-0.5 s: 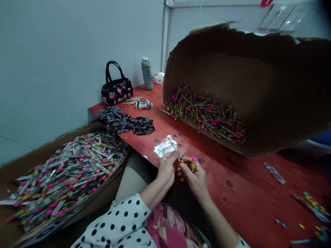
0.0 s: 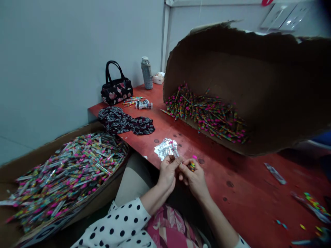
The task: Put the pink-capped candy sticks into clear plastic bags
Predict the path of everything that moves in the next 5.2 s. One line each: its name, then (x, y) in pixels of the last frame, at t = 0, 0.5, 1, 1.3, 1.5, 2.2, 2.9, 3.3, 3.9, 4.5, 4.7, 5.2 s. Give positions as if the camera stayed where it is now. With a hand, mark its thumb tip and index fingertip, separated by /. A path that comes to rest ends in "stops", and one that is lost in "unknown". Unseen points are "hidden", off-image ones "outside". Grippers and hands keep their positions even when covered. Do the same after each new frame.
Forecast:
pink-capped candy stick: (193, 164) (208, 163) (194, 157) (191, 146) (189, 145) (178, 164) (177, 163) (174, 156) hidden hidden hidden hidden
clear plastic bag: hidden hidden (166, 151) (176, 149) (177, 149) (174, 153) (173, 155) (173, 154) hidden hidden hidden hidden
left hand: (180, 156)/(177, 157) (128, 142)/(134, 138) (167, 146)/(169, 146) (174, 153)/(176, 150) (177, 155)/(175, 161) (175, 144)/(175, 147) (177, 152)/(175, 153) (179, 156)/(176, 159) (112, 142)/(112, 139) (152, 141)/(151, 136) (153, 142)/(154, 137) (154, 143)/(155, 138)
right hand: (181, 165)/(184, 167) (197, 158)/(194, 160) (187, 154)/(185, 159) (180, 146)/(184, 146) (178, 148)/(182, 146) (179, 169)/(176, 161) (179, 169)/(182, 167) (176, 163)/(181, 162) (222, 137)/(218, 136) (213, 112)/(210, 110) (192, 104)/(191, 106) (176, 111)/(187, 101)

